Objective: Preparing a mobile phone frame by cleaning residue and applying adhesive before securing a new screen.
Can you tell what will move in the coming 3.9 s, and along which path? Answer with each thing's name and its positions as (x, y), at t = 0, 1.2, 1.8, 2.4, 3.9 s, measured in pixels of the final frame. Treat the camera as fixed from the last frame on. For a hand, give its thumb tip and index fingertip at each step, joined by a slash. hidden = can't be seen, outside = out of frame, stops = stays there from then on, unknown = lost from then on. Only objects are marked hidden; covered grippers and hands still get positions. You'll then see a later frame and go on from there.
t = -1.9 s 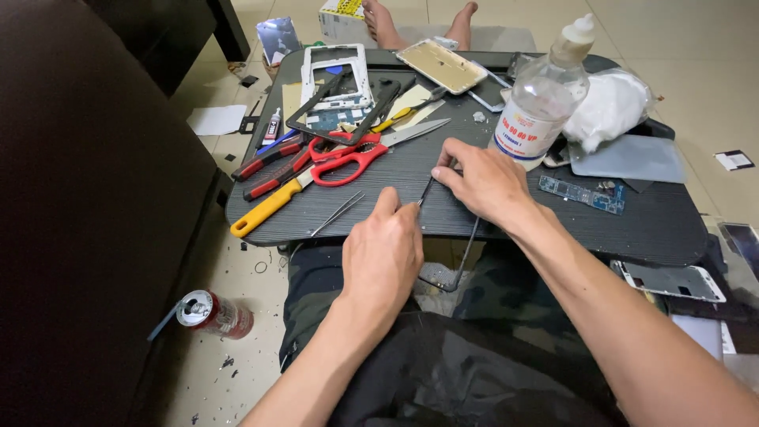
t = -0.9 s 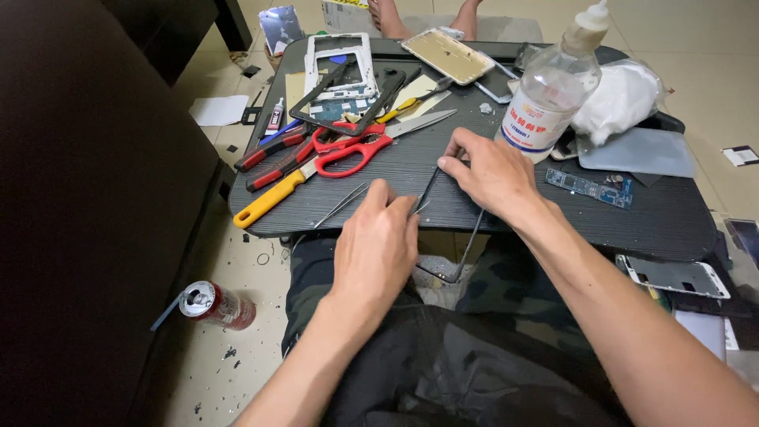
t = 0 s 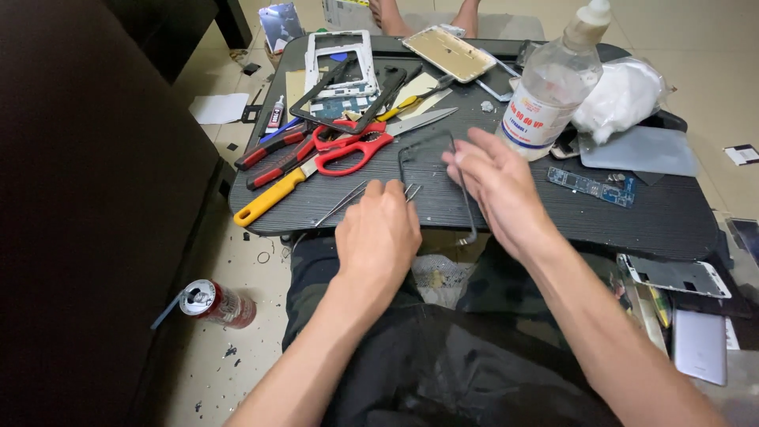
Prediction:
thin black phone bezel frame: (436, 187) (466, 145) (465, 146) (465, 146) (478, 137)
slim metal tweezers: (410, 193) (428, 173) (430, 169) (424, 166) (406, 151)
left hand: (407, 211)/(396, 199) (427, 178)/(424, 172) (425, 180)/(425, 167) (419, 173)/(419, 162) (405, 170)/(402, 147)
right hand: (458, 156)/(475, 131) (482, 183)/(513, 150) (482, 184)/(511, 149) (480, 185)/(511, 152) (490, 171)/(518, 156)

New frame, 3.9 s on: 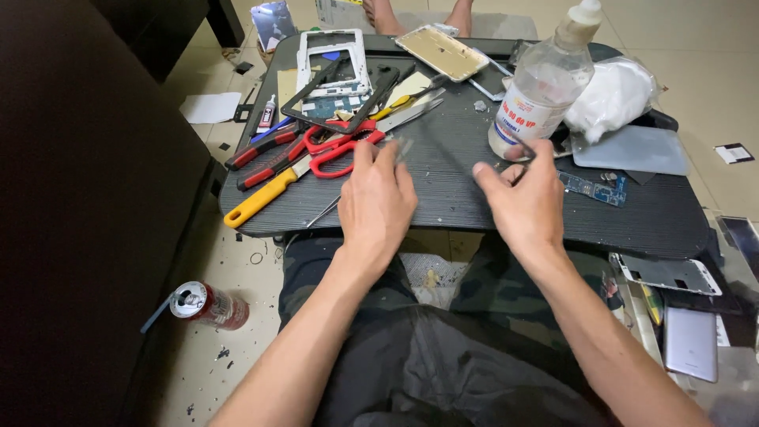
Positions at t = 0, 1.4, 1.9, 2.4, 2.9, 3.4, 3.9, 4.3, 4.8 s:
thin black phone bezel frame: (472, 136) (453, 148) (459, 154) (458, 160) (464, 163) (471, 172) (457, 166) (438, 179) (439, 184)
curved-tip metal tweezers: (325, 211) (325, 211) (325, 211) (325, 211) (325, 211) (325, 211) (340, 197) (350, 187) (338, 178)
left hand: (399, 170)/(396, 147) (410, 164)/(422, 170) (420, 171)/(427, 168) (417, 174)/(426, 176) (424, 176)/(430, 167) (418, 167)/(423, 162) (369, 147)/(373, 137) (349, 194)/(348, 185) (344, 187)/(347, 172)
right hand: (485, 171)/(512, 155) (498, 121)/(441, 125) (435, 131)/(431, 145) (429, 152)/(427, 160) (445, 139)/(433, 153) (504, 131)/(461, 127) (493, 157)/(490, 160) (476, 173)/(482, 178) (473, 180)/(477, 183)

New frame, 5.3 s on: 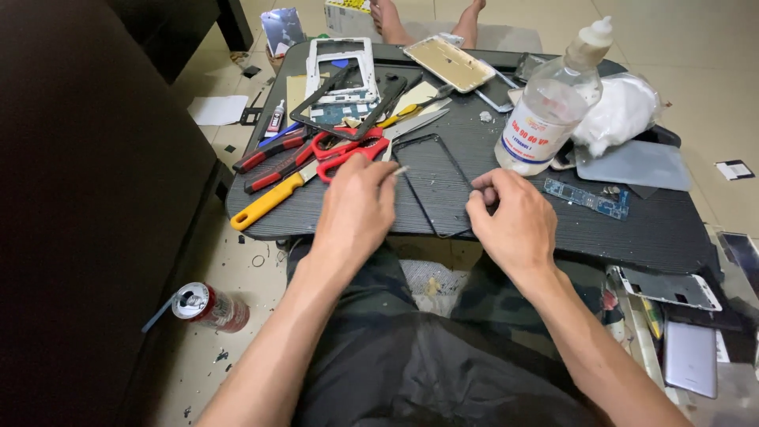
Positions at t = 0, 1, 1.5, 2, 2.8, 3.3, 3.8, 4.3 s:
thin black phone bezel frame: (439, 185) (436, 184) (435, 186) (435, 187) (442, 202) (460, 169) (463, 152) (458, 130)
curved-tip metal tweezers: (395, 173) (435, 180) (435, 185) (432, 185) (415, 171) (411, 155) (419, 156) hidden
left hand: (391, 176)/(396, 170) (448, 180)/(446, 175) (449, 186)/(449, 183) (446, 187)/(450, 185) (430, 163)/(429, 160) (427, 147)/(424, 144) (426, 164)/(420, 151) (396, 146)/(400, 131)
right hand: (479, 198)/(478, 194) (481, 203)/(479, 199) (481, 205)/(477, 201) (481, 204)/(476, 200) (483, 210)/(484, 208) (500, 187)/(502, 189) (498, 165)/(501, 160) (467, 158)/(484, 128)

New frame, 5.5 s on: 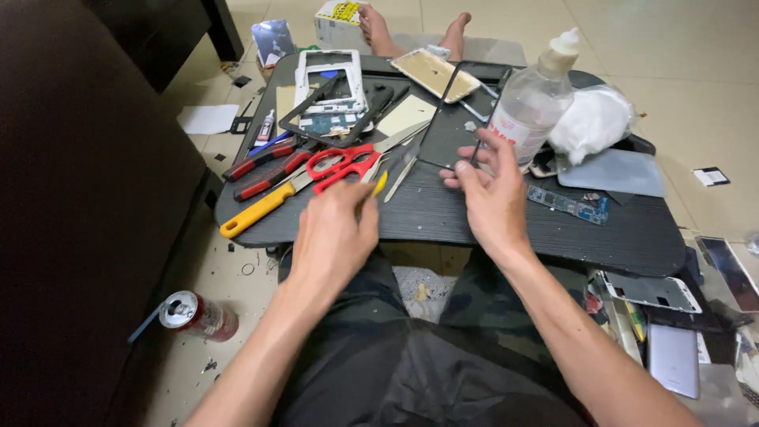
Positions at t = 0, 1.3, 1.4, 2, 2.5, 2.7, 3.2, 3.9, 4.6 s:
thin black phone bezel frame: (464, 116) (454, 129) (454, 130) (431, 144) (426, 148) (424, 151) (447, 173) (432, 209) (449, 199)
yellow-handled brush: (382, 181) (403, 202) (437, 245) (406, 269) (414, 255) (408, 230) (350, 183) (376, 172) (386, 174)
left hand: (371, 202)/(378, 193) (384, 222)/(397, 207) (412, 265)/(430, 251) (384, 286)/(404, 273) (390, 277)/(410, 257) (394, 246)/(413, 234) (344, 205)/(346, 185) (369, 188)/(367, 174) (391, 177)/(387, 156)
right hand: (465, 167)/(483, 131) (450, 171)/(468, 140) (449, 171)/(464, 140) (448, 173)/(457, 147) (459, 161)/(454, 151) (452, 161)/(451, 153) (483, 194)/(488, 183) (472, 203)/(479, 211) (584, 146)/(561, 162)

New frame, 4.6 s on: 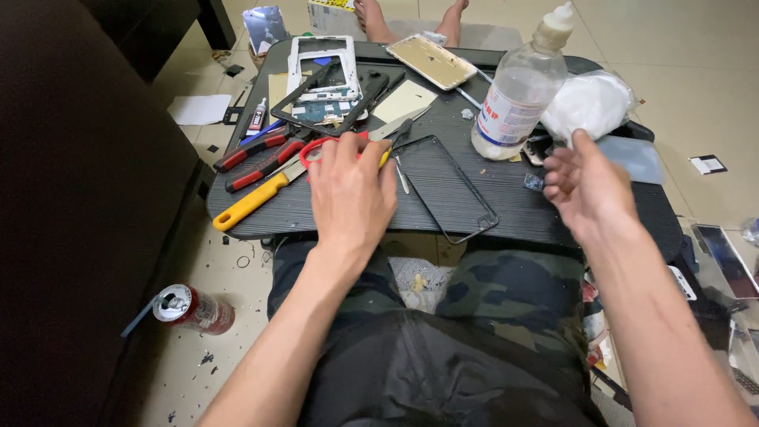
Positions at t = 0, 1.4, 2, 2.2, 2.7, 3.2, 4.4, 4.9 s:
curved-tip metal tweezers: (356, 174) (356, 174) (356, 174) (356, 174) (356, 174) (356, 174) hidden (371, 144)
bag of white cotton wool: (589, 107) (591, 142) (583, 124) (586, 123) (719, 94) (596, 108) (604, 111) (604, 111)
small cotton tuft: hidden hidden hidden hidden (571, 212) (515, 201) (498, 174) (489, 174)
left hand: (388, 165)/(385, 144) (565, 198)/(560, 214) (554, 189)/(559, 212) (555, 193)/(562, 216) (565, 230)/(556, 247) (503, 204)/(490, 221) (363, 165)/(366, 158) (359, 162)/(352, 154)
right hand: (582, 134)/(559, 151) (581, 135)/(575, 164) (574, 113)/(561, 149) (579, 116)/(560, 149) (719, 94)/(695, 87) (608, 115)/(595, 126) (496, 176)/(485, 151) (494, 175)/(486, 160)

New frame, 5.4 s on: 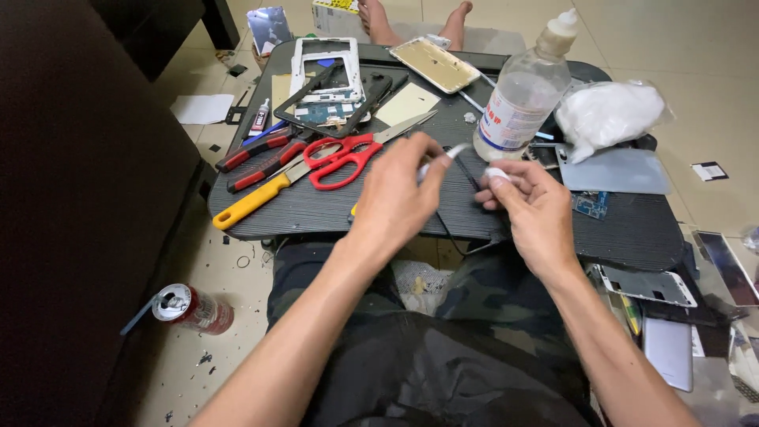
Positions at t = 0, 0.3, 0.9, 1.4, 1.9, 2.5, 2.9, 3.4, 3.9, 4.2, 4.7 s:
curved-tip metal tweezers: (436, 163) (444, 160) (447, 158) (413, 142) (424, 142) (444, 160) (434, 151) (437, 147) (435, 146) stops
small cotton tuft: (496, 176) (485, 172) (465, 187) (501, 177) (484, 178) (462, 179) (544, 167) (541, 165) (533, 184) (529, 179) (564, 130)
left hand: (443, 163)/(438, 156) (460, 177)/(450, 173) (454, 183)/(452, 192) (428, 165)/(429, 162) (440, 173)/(436, 167) (453, 182)/(451, 178) (442, 170)/(441, 179) (441, 159)/(439, 189) (437, 160)/(438, 184) stops
right hand: (495, 180)/(493, 163) (493, 181)/(494, 172) (475, 192)/(472, 196) (510, 182)/(519, 165) (532, 162)/(530, 168) (472, 186)/(470, 176) (561, 168)/(564, 144) (552, 164)/(542, 161) (541, 185)/(543, 184) (533, 181)/(539, 176) (575, 127)/(562, 124)

